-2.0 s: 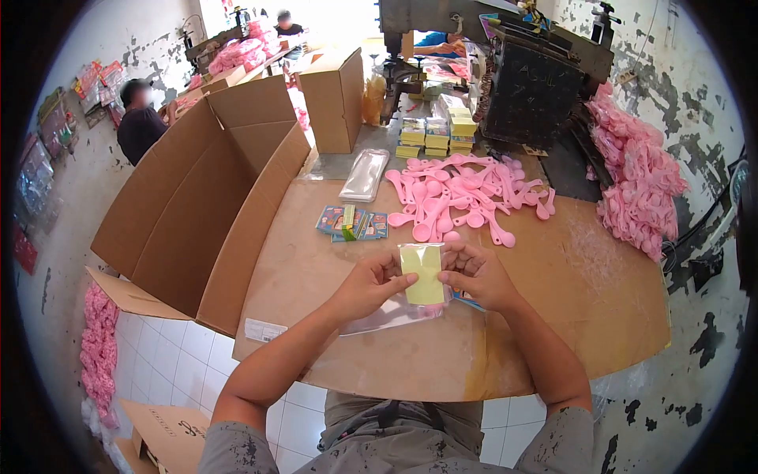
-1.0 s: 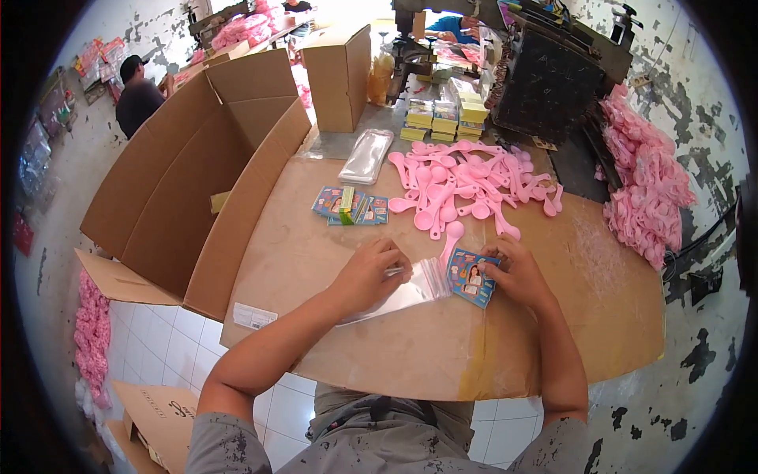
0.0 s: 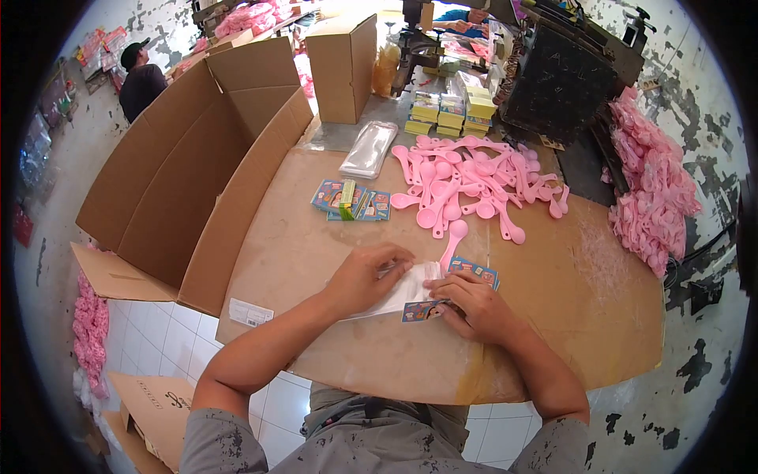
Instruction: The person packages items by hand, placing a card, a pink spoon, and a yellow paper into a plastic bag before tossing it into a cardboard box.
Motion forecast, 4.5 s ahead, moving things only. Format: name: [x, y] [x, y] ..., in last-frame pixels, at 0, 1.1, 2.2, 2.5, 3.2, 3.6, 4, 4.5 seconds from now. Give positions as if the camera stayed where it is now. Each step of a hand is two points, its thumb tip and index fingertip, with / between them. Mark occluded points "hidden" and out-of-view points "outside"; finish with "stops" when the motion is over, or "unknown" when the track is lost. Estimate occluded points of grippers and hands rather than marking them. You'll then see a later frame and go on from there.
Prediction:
blue printed card with yellow back: [424, 310] [433, 291] [412, 295] [412, 304] [423, 306] [404, 305] [398, 310] [408, 312]
clear plastic bag: [400, 293] [413, 301] [386, 315] [396, 315] [387, 319] [361, 323] [353, 326] [381, 322]
pink plastic spoon: [454, 242] [454, 242] [454, 248] [446, 245] [416, 313] [385, 321] [380, 330] [385, 332]
left hand: [409, 268]/[410, 263] [421, 291]/[430, 263] [418, 279]/[428, 256] [418, 279]/[432, 266] [409, 278]/[413, 238] [405, 276]/[417, 256] [402, 273]/[413, 249] [410, 282]/[419, 253]
right hand: [441, 311]/[438, 299] [454, 279]/[453, 264] [470, 227]/[474, 193] [465, 231]/[471, 201] [447, 272]/[435, 265] [425, 279]/[427, 268] [418, 263]/[411, 246] [462, 222]/[468, 216]

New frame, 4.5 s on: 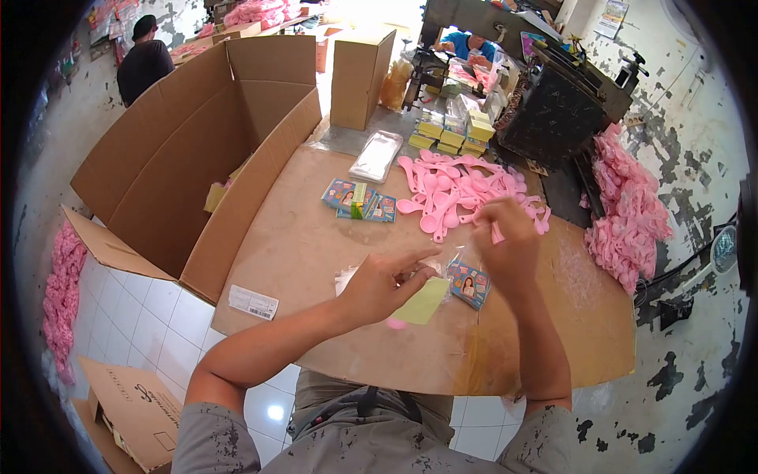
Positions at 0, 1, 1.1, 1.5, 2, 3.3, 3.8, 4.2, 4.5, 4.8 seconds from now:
blue printed card with yellow back: [422, 301] [421, 288] [421, 289] [421, 287] [418, 278] [426, 286] [426, 280] [426, 266] [428, 264] [303, 122]
clear plastic bag: [419, 299] [420, 289] [421, 290] [420, 287] [418, 278] [426, 286] [426, 281] [426, 267] [428, 265] [309, 128]
pink plastic spoon: [399, 320] [408, 316] [408, 317] [406, 314] [406, 304] hidden hidden [409, 297] [374, 231] [330, 147]
left hand: [425, 274]/[434, 249] [423, 257]/[430, 254] [424, 262]/[431, 258] [420, 259]/[427, 249] [413, 250]/[419, 242] [410, 266]/[421, 259] [408, 264]/[416, 252] [415, 266]/[416, 256] [413, 261]/[414, 251] [306, 153]/[318, 144]
right hand: [476, 224]/[482, 219] [595, 241]/[584, 232] [582, 265]/[590, 253] [588, 267]/[595, 251] [492, 264]/[485, 253] [450, 271]/[444, 264] [444, 282]/[436, 251] [450, 271]/[446, 237] [467, 273]/[461, 251] [516, 265]/[514, 254]

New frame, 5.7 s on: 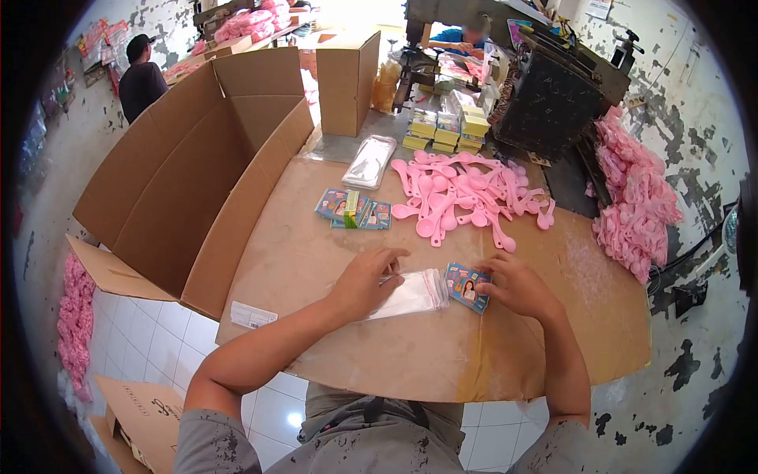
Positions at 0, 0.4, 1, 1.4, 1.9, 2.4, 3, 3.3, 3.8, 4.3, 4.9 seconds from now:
blue printed card with yellow back: [468, 287] [470, 269] [439, 280] [445, 263] [422, 273] [392, 295] [392, 303] [391, 306] [394, 311] stops
clear plastic bag: [405, 294] [399, 291] [378, 271] [386, 300] [399, 293] [380, 306] [379, 313] [378, 316] stops
left hand: [401, 280]/[403, 268] [400, 275]/[404, 264] [391, 252]/[391, 243] [405, 280]/[407, 259] [413, 286]/[418, 262] [405, 284]/[412, 267] [408, 290]/[412, 276] [409, 294]/[413, 281] [410, 302]/[415, 290] stops
right hand: [483, 287]/[481, 270] [490, 269]/[490, 258] [453, 284]/[451, 277] [458, 268]/[457, 252] [444, 281]/[445, 259] [478, 252]/[480, 231] [489, 246]/[491, 230] [515, 224]/[528, 209] [498, 206]/[509, 194] [526, 205]/[527, 206] [508, 227]/[508, 223]

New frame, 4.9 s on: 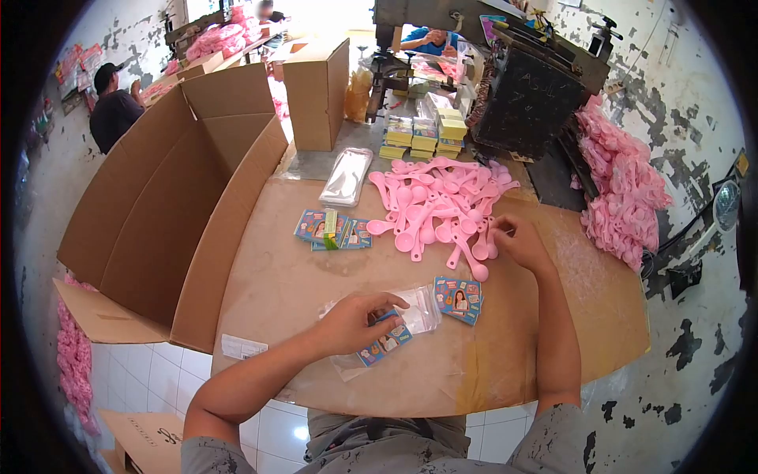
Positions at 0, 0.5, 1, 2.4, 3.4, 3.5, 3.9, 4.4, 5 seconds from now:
blue printed card with yellow back: [383, 338] [381, 340] [383, 323] [407, 326] [386, 357] [388, 357] [384, 364] [382, 358] [380, 368]
clear plastic bag: [371, 346] [369, 348] [373, 333] [403, 324] [387, 349] [386, 350] [385, 357] [385, 352] [382, 362]
pink plastic spoon: [482, 241] [481, 240] [457, 257] [412, 322] [403, 326] [403, 327] [402, 334] [403, 327] hidden
left hand: [398, 323]/[403, 310] [398, 322]/[406, 307] [389, 296]/[394, 277] [391, 309]/[402, 282] [395, 321]/[405, 290] [396, 325]/[403, 289] [403, 334]/[409, 292] [399, 327]/[406, 281] [404, 337]/[408, 283]
right hand: [494, 233]/[494, 228] [494, 232]/[497, 224] [466, 237]/[463, 218] [426, 321]/[413, 314] [417, 282]/[417, 268] [413, 289]/[410, 277] [417, 293]/[415, 281] [468, 291]/[469, 278] [419, 299]/[421, 293]

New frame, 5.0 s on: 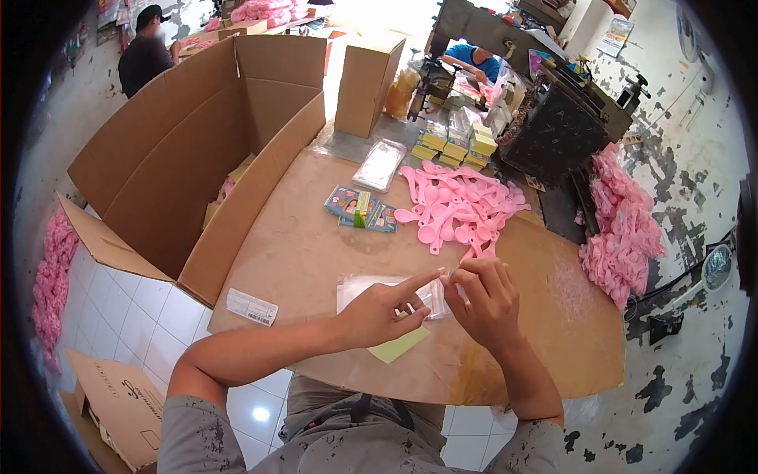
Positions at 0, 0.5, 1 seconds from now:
left hand: [425, 315]/[439, 265] [425, 319]/[444, 274] [419, 294]/[427, 283]
right hand: [448, 280]/[454, 273] [453, 282]/[461, 277] [596, 287]/[602, 277]

